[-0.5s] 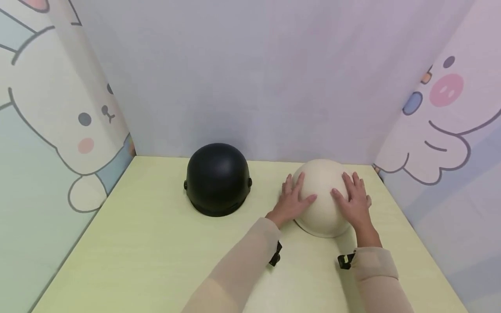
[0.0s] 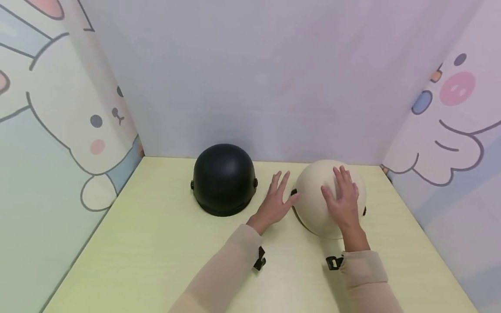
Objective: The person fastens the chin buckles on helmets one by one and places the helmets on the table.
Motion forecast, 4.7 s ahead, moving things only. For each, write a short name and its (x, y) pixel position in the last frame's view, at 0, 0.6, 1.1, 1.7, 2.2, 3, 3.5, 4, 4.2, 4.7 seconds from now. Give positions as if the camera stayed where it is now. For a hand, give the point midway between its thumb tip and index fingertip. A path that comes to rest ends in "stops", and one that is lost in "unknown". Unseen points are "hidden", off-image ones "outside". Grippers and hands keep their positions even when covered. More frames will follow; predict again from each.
black helmet: (224, 179) (224, 179) (224, 179) (224, 179) (224, 179) (224, 178) (225, 178) (230, 176) (232, 176) (237, 175)
left hand: (295, 184) (267, 179) (252, 181) (237, 179) (229, 180) (221, 180) (223, 180) (222, 175) stops
right hand: (332, 179) (302, 179) (283, 177) (264, 179) (254, 177) (248, 176) (249, 174) (250, 167) (252, 165) (252, 159)

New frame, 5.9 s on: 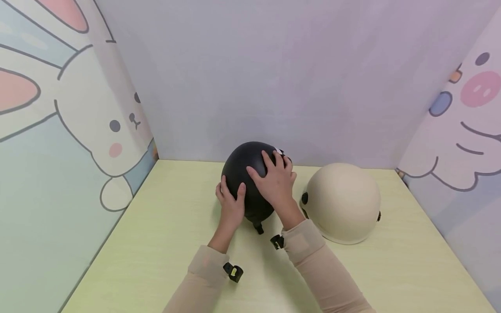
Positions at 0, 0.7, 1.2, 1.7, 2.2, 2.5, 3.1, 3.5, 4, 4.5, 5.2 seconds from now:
black helmet: (250, 180) (247, 177) (249, 177) (246, 183) (244, 190) (240, 192) stops
left hand: (232, 180) (225, 182) (226, 181) (227, 169) (229, 168) (223, 171) (223, 173) unknown
right hand: (256, 159) (265, 155) (265, 157) (260, 164) (251, 171) (244, 175) (249, 179) (270, 177) (273, 194) (269, 211) (264, 210)

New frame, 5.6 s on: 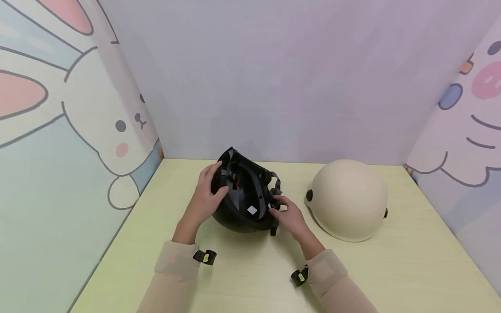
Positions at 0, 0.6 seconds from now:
left hand: (223, 175) (220, 190)
right hand: (272, 204) (286, 196)

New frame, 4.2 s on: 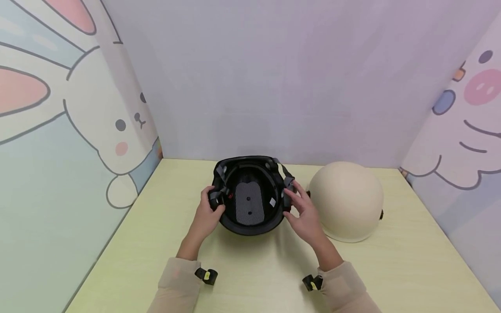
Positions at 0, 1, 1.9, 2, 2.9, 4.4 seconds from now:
left hand: (217, 196) (223, 191) (227, 193) (228, 193) (228, 194) (234, 188)

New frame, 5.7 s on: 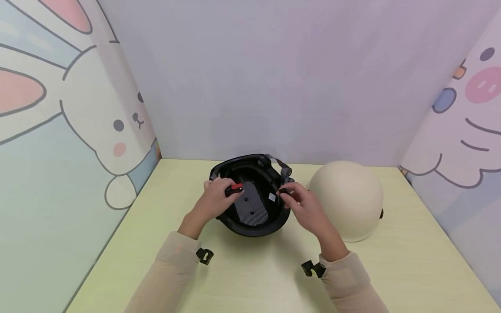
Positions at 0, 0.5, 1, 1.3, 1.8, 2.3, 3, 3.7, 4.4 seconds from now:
left hand: (238, 195) (239, 191) (238, 187) (240, 189) (242, 189) (245, 192) (241, 195) (229, 199) (221, 202)
right hand: (282, 196) (283, 196) (282, 191) (273, 189) (262, 189) (255, 190) (257, 190) (281, 178) (284, 183)

